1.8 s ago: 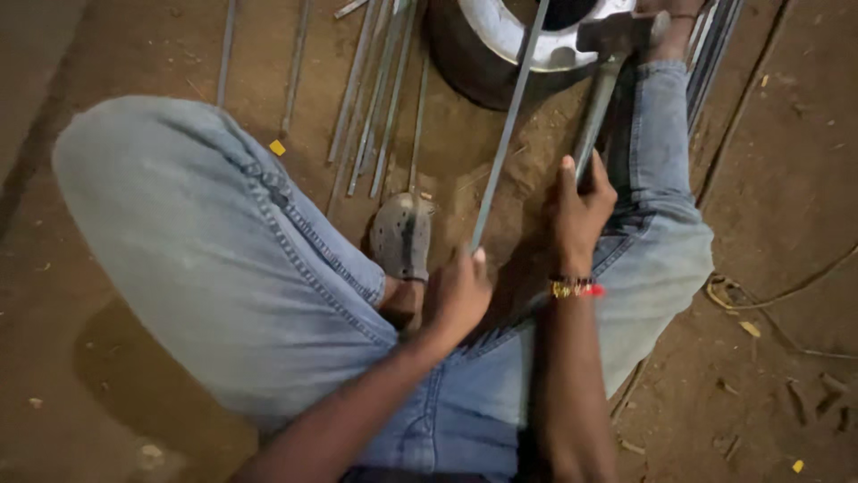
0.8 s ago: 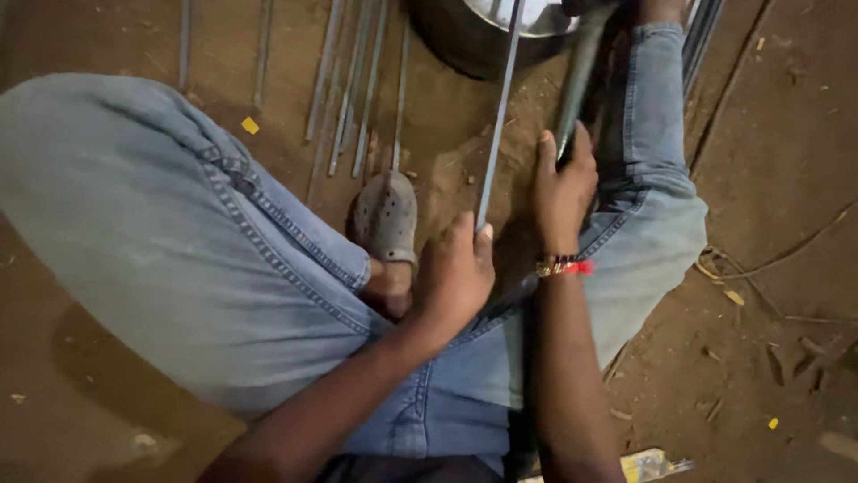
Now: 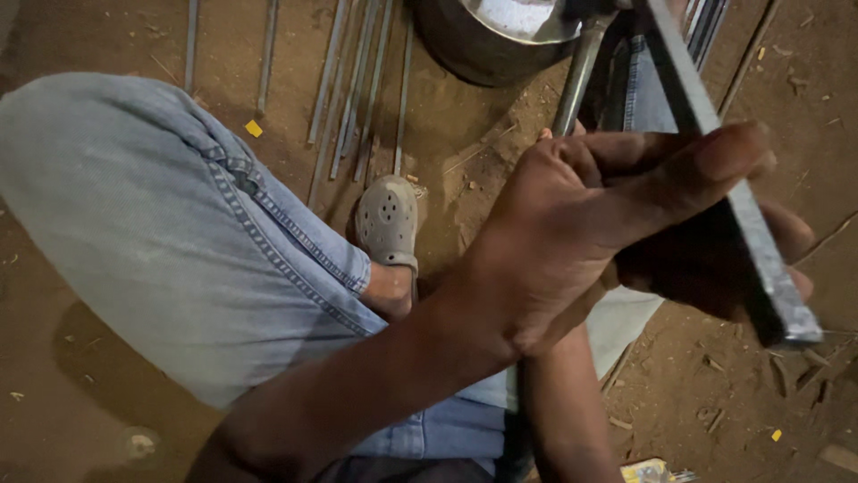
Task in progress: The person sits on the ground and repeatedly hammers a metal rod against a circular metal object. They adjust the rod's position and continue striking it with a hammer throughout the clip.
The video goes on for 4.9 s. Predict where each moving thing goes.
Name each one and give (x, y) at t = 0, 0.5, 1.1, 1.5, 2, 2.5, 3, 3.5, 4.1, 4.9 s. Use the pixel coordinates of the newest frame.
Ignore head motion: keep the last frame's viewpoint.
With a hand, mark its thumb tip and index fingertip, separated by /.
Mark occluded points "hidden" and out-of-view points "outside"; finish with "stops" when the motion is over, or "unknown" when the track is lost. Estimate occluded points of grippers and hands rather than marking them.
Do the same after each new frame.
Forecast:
square metal rod: (690, 101) (567, 109) (511, 105) (509, 108) (530, 107) (768, 128) (728, 135) (511, 105) (516, 106) (772, 134)
metal-handled hammer: (581, 70) (608, 70) outside outside (627, 61) (608, 72) (596, 80) (626, 58) outside (614, 77)
left hand: (684, 187)/(724, 222) (554, 235)/(563, 237) (475, 247)/(467, 270) (473, 253)/(464, 266) (513, 244)/(509, 242) (758, 204)/(774, 215) (756, 206)/(745, 230) (464, 266)/(452, 285) (467, 253)/(453, 246) (800, 227)/(798, 232)
right hand: (541, 167)/(558, 154) (569, 148)/(586, 141) (587, 22)/outside (598, 2)/outside (578, 141)/(609, 121) (548, 147)/(572, 132) (545, 141)/(560, 138) (581, 116)/(577, 120) (600, 39)/(618, 19) (550, 163)/(571, 144)

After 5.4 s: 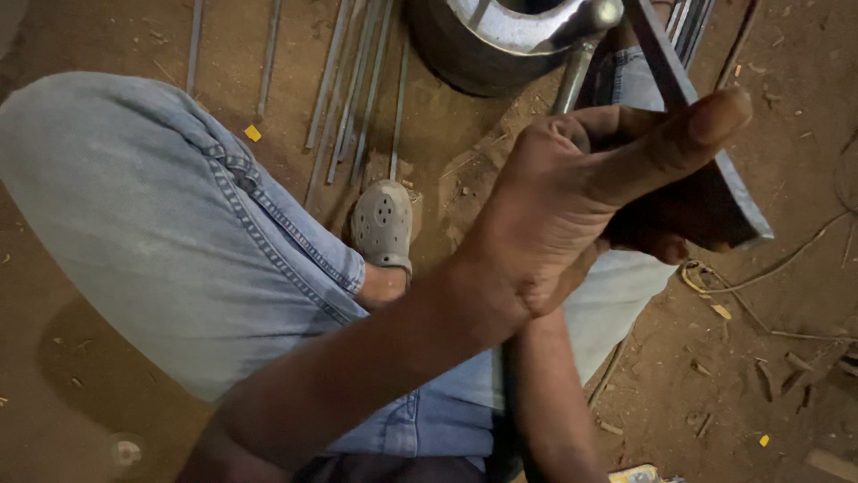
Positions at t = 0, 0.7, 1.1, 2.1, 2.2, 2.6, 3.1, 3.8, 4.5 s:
square metal rod: (673, 81) (563, 100) (494, 114) (629, 83) (644, 78) (517, 67) (492, 64) (562, 89) (542, 70)
metal-handled hammer: (575, 74) (596, 79) (631, 58) (600, 82) (606, 81) (658, 80) (593, 31) (510, 230) (499, 238)
left hand: (686, 147)/(696, 180) (544, 224)/(549, 235) (437, 283)/(431, 266) (657, 158)/(676, 187) (673, 136)/(690, 176) (499, 153)/(497, 157) (470, 133)/(460, 166) (488, 181)/(502, 152) (580, 162)/(566, 183)
right hand: (526, 178)/(544, 165) (542, 156)/(560, 150) (582, 127)/(597, 111) (597, 149)/(615, 145) (587, 139)/(603, 137) (610, 143)/(604, 144) (550, 96)/(566, 79) (503, 242)/(505, 247) (499, 243)/(501, 244)

